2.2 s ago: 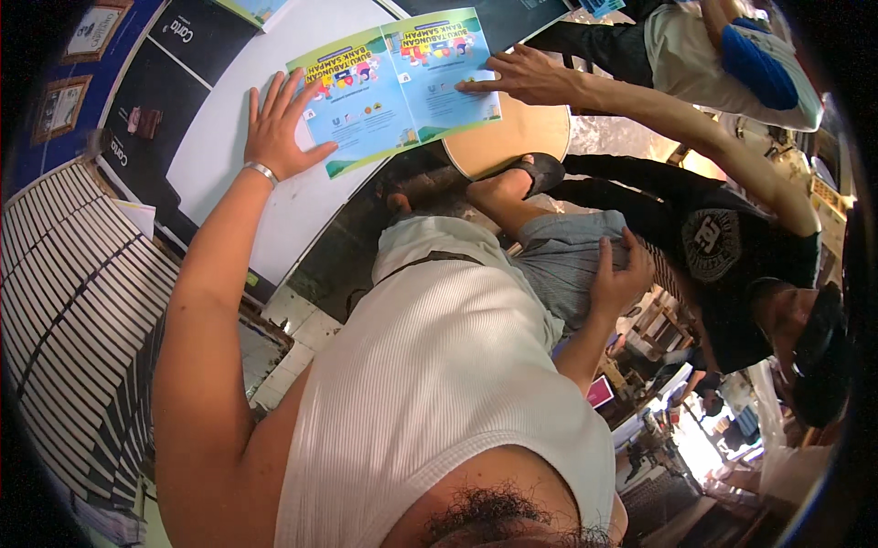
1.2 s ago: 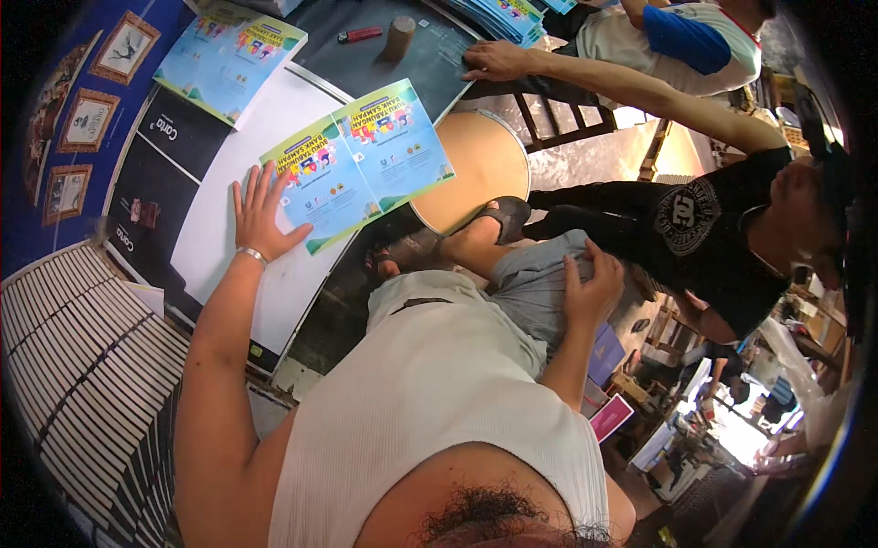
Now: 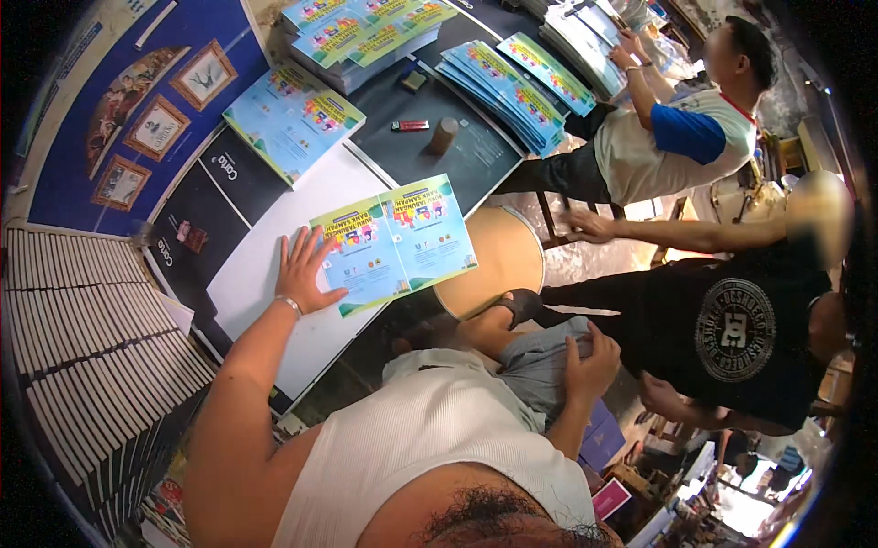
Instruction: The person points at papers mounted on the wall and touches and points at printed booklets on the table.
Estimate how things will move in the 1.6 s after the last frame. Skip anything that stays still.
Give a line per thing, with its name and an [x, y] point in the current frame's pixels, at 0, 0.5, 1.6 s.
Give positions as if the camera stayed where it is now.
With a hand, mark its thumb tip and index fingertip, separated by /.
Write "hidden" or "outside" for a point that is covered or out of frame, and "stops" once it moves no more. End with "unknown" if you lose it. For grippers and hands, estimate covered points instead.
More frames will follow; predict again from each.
left hand: [340, 292]/[331, 239] [342, 292]/[332, 239] [353, 302]/[344, 252]
right hand: [570, 341]/[592, 326] [571, 339]/[592, 324] [338, 88]/[336, 38]

